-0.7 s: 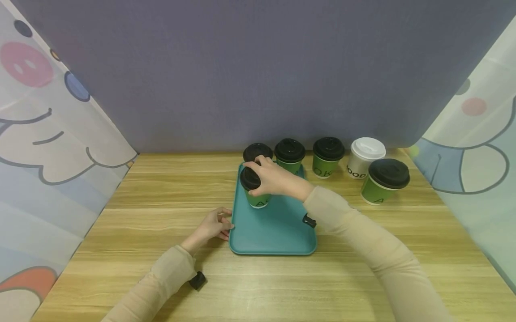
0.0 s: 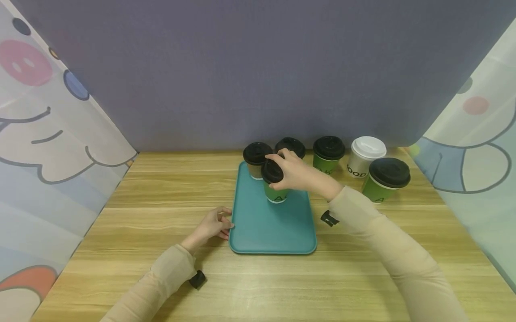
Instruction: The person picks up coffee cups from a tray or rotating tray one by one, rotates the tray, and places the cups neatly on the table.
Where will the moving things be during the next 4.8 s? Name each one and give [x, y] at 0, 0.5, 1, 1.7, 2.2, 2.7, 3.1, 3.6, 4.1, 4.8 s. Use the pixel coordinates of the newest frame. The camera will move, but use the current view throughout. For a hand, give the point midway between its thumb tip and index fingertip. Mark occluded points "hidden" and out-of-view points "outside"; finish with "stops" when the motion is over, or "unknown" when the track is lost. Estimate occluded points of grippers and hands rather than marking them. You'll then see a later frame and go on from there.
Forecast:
green paper cup with black lid: [277, 181] [291, 177] [305, 174] [324, 175] [332, 178] [336, 180] stops
right hand: [267, 172] [285, 167] [302, 162] [323, 164] [331, 167] [336, 170] stops

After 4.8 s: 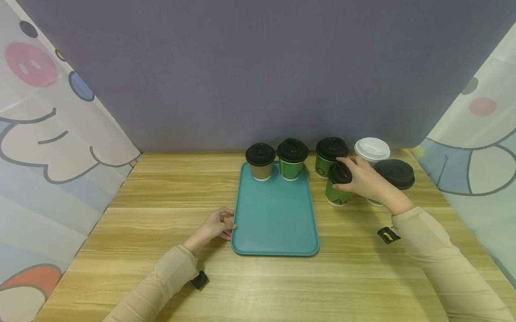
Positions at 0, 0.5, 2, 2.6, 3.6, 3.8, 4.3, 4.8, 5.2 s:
green paper cup with black lid: [292, 159] [292, 159] [292, 159] [291, 160] [291, 160] [291, 161] [292, 166] [293, 171] [296, 176]
right hand: [340, 173] [333, 165] [286, 150] [284, 147] [282, 149] [282, 149] [281, 154] [282, 161] [286, 167]

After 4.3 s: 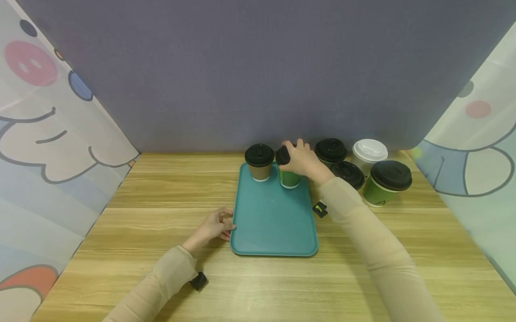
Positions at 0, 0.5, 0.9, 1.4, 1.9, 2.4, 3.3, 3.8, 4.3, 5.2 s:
green paper cup with black lid: [290, 166] [291, 171] [295, 176] [303, 182] [315, 188] [330, 196] [365, 207] [385, 212] [398, 214] [403, 216]
right hand: [280, 155] [281, 162] [285, 168] [295, 175] [310, 182] [329, 190] [368, 201] [390, 204] [405, 205] [410, 208]

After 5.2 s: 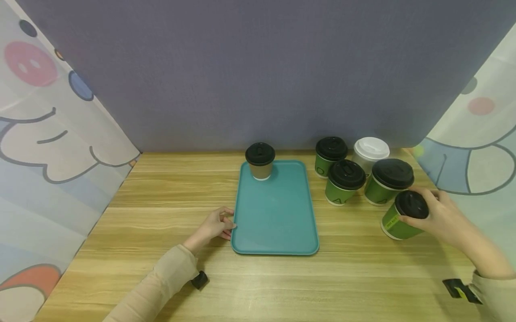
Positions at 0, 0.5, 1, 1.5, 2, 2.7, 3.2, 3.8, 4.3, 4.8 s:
right hand: [412, 206] [411, 207] [411, 203] [388, 192] [347, 189] [311, 184] [289, 174] [275, 161] [266, 153] [256, 149]

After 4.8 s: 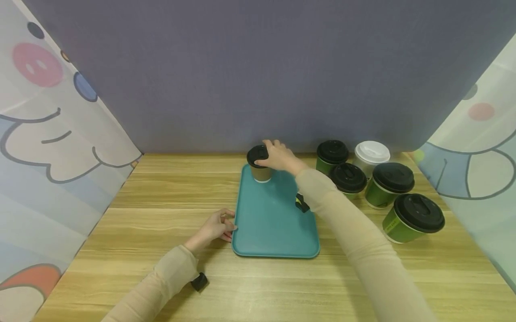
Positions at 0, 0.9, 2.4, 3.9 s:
brown paper cup with black lid: [261, 164] [262, 164] [271, 168] [311, 191]
right hand: [258, 151] [252, 154] [262, 157] [311, 186]

